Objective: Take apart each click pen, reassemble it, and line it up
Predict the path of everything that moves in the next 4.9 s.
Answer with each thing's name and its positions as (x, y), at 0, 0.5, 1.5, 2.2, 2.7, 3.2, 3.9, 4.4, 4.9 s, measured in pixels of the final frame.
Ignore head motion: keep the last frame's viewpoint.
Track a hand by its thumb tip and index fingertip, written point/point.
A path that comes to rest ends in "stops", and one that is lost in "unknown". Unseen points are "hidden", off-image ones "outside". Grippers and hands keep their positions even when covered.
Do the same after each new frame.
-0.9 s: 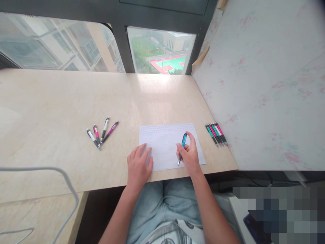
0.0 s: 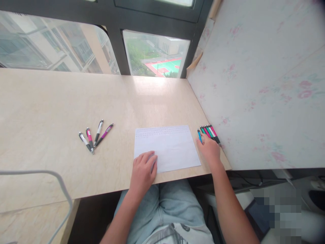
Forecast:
purple click pen (barrel): (106, 133) (106, 133) (106, 133) (106, 133) (106, 133) (106, 133) (109, 131) (125, 139) (144, 162)
left hand: (155, 162)/(158, 158) (155, 163)/(158, 158) (155, 163)/(158, 159) (146, 161)/(150, 156) (142, 160)/(145, 155) (139, 159)/(142, 154) (109, 136)/(109, 135) (126, 142)/(127, 135) (145, 161)/(144, 157)
right hand: (198, 140)/(200, 136) (200, 143)/(199, 142) (206, 139)/(206, 140) (198, 144)/(197, 144) (207, 140)/(209, 137) (199, 143)/(199, 139) (173, 157)/(175, 151) (173, 156)/(175, 150) (164, 163)/(162, 176)

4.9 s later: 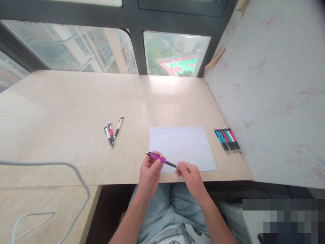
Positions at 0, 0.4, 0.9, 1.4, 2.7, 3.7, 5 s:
purple click pen (barrel): (159, 159) (160, 160) (161, 160) (156, 156) (152, 154) (152, 155) (158, 158)
small silver pen tip cone: hidden hidden hidden hidden (179, 149) (167, 139) (167, 139)
left hand: (161, 158)/(159, 154) (166, 160)/(167, 159) (167, 160)/(167, 159) (163, 156)/(162, 154) (159, 155)/(159, 152) (159, 156)/(159, 153) (165, 159)/(166, 157)
right hand: (179, 162)/(176, 175) (181, 160)/(178, 171) (180, 162)/(180, 172) (181, 157)/(178, 163) (180, 150)/(179, 150) (172, 142)/(170, 140) (174, 158)/(172, 159)

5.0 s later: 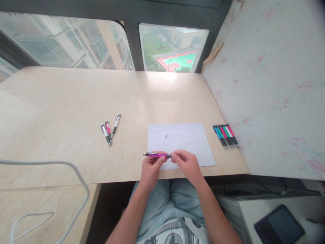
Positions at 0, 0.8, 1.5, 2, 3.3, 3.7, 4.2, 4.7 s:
black rubber pen grip: (172, 157) (183, 151) (170, 135) stops
black plastic pen tube: hidden (168, 153) (167, 154) (168, 154) (174, 158) stops
left hand: (164, 156)/(164, 154) (159, 154)/(159, 150) (159, 154)/(159, 151) (160, 154)/(159, 151) (165, 157)/(166, 155) (164, 156)/(165, 155) stops
right hand: (173, 155)/(171, 155) (185, 153)/(183, 151) (171, 137)/(171, 136) (175, 143)/(172, 150) (177, 156)/(175, 166) (175, 160)/(174, 159) (178, 157)/(177, 160) (179, 155)/(177, 162)

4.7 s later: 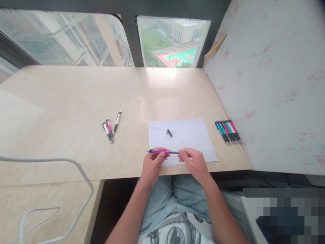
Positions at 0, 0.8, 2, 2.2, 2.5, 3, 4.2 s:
black plastic pen tube: (175, 152) (176, 151) (174, 132) (173, 134) stops
thin ink refill: hidden hidden (169, 151) (171, 151) (173, 154) (172, 151) (175, 157)
left hand: (165, 152)/(165, 150) (162, 151)/(162, 149) (158, 151)/(158, 149) (159, 151)/(160, 149) (164, 152)/(166, 151) (160, 149)/(159, 147) (167, 153)/(169, 152)
right hand: (180, 152)/(178, 158) (182, 152)/(179, 152) (176, 134)/(176, 132) (179, 137)/(177, 138) (177, 153)/(176, 158) (188, 149)/(186, 150) (179, 158)/(177, 162)

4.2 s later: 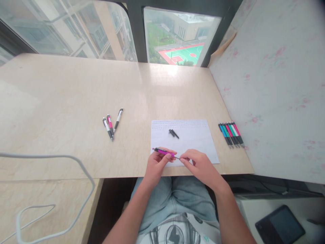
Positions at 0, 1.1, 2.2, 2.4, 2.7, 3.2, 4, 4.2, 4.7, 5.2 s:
purple click pen (barrel): (164, 152) (165, 152) (163, 151) (164, 151) (167, 153) (168, 150) (188, 135) (187, 135) stops
thin ink refill: (178, 159) (180, 138) stops
left hand: (171, 154)/(172, 153) (171, 153)/(169, 152) (169, 152)/(167, 151) (169, 153)/(168, 152) (172, 155)/(170, 151) (173, 156)/(171, 150) (173, 155)/(173, 152) (173, 154)/(173, 152) (178, 160)/(181, 160) (178, 161)/(181, 160)
right hand: (183, 160)/(180, 163) (175, 154)/(172, 154) (186, 136)/(182, 134) (184, 139)/(182, 138) (176, 154)/(172, 157) (174, 158)/(171, 158) (190, 143)/(190, 143) (189, 143)/(189, 143) (182, 156)/(180, 160) (184, 157)/(181, 162)

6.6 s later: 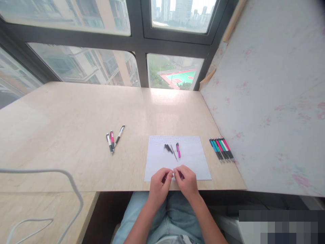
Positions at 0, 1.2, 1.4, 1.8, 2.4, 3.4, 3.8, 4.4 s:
purple click pen (barrel): (178, 150) (181, 149) (178, 155) (165, 169) (158, 165) stops
thin ink refill: (174, 153) (174, 153) (174, 153) (174, 153) (174, 152) (179, 167) (178, 168) (174, 169)
left hand: (171, 173)/(174, 176) (169, 173)/(172, 173) (166, 169)/(168, 169) (169, 170)/(170, 170) (163, 167)/(164, 165) stops
right hand: (176, 170)/(175, 175) (184, 155)/(184, 157) (181, 160)/(180, 165) (174, 170)/(172, 175) (178, 159)/(178, 160) (187, 167)/(186, 167) (188, 169)/(187, 170) (181, 172)/(179, 172)

